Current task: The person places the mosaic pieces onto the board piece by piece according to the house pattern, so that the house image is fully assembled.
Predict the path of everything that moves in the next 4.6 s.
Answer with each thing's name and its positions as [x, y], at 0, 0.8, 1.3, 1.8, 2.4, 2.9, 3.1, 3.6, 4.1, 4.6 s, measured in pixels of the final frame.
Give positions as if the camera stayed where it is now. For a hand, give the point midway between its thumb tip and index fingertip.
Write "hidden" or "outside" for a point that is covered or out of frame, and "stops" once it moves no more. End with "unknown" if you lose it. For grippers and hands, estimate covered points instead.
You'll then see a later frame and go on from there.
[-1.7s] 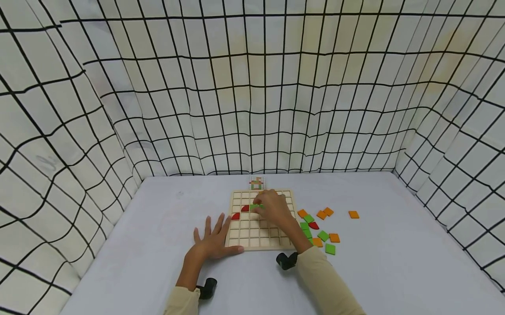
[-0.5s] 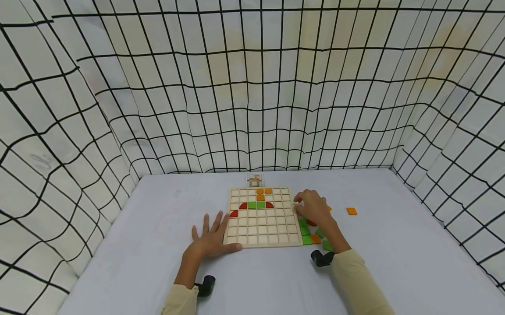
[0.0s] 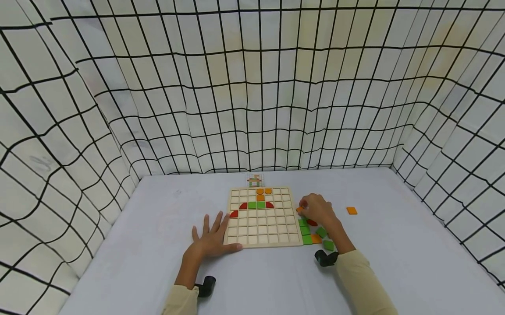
orange square tile: [300, 210] [302, 209] [302, 208] [298, 205] [283, 207] [268, 212] [263, 212] [249, 212] [245, 212] [242, 212]
right hand: [290, 209] [292, 209] [292, 208] [287, 205] [272, 207] [258, 211] [252, 213] [240, 212] [234, 212] [232, 213]

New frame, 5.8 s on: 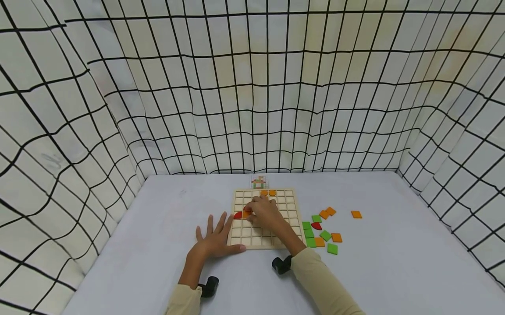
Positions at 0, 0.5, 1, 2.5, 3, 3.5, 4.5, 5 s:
orange square tile: [324, 214] [324, 214] [324, 214] [324, 212] [327, 214] [327, 215] [315, 210] [297, 212]
right hand: [237, 214] [239, 213] [251, 211] [308, 211] [314, 213] [316, 215] [304, 210] [286, 212]

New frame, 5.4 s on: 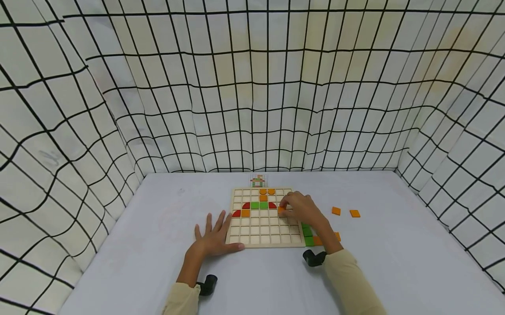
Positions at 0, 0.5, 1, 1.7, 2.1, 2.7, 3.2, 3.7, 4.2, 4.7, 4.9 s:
orange square tile: [281, 211] [265, 213] [258, 212] stops
right hand: [270, 212] [255, 213] [248, 213] [244, 213] [243, 214] [243, 214] [244, 213] [247, 211] [256, 209] [268, 208] [272, 208]

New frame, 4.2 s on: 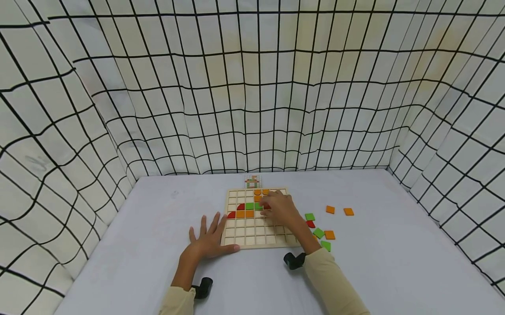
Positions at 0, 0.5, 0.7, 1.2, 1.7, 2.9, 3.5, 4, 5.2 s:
orange square tile: [330, 209] [330, 209] [330, 209] [330, 209] hidden [329, 210] [328, 210] [325, 208] [292, 202]
right hand: [251, 210] [263, 209] [267, 208] [287, 204] [302, 203] [319, 209] [317, 210] [316, 207] [283, 203]

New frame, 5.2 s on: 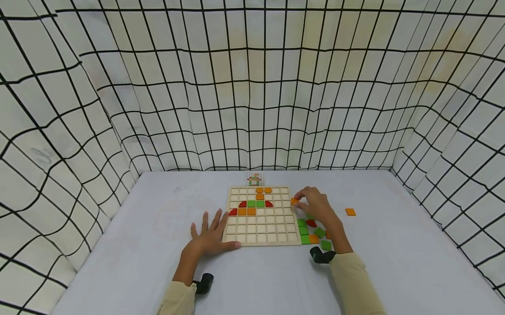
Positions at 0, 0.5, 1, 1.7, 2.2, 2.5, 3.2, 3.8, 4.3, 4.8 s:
orange square tile: [294, 201] [278, 203] [267, 209] [260, 211] stops
right hand: [285, 202] [268, 203] [256, 209] [250, 210] [250, 211] [251, 212] [251, 212] [253, 210] [261, 207] [276, 207]

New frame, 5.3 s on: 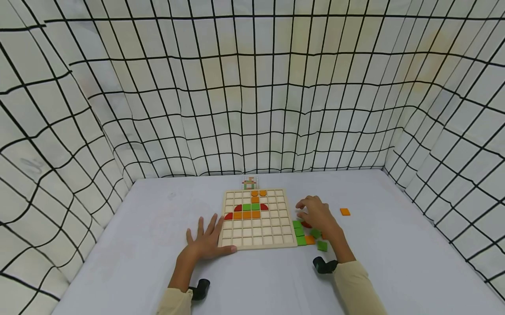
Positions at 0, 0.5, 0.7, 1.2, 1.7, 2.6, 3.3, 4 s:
orange square tile: [345, 212] [345, 212] [345, 212] [345, 212] [346, 211] [340, 214] [323, 212] [293, 206]
right hand: [287, 212] [299, 212] [306, 213] [325, 214] [334, 212] [331, 215] [313, 212] [283, 207]

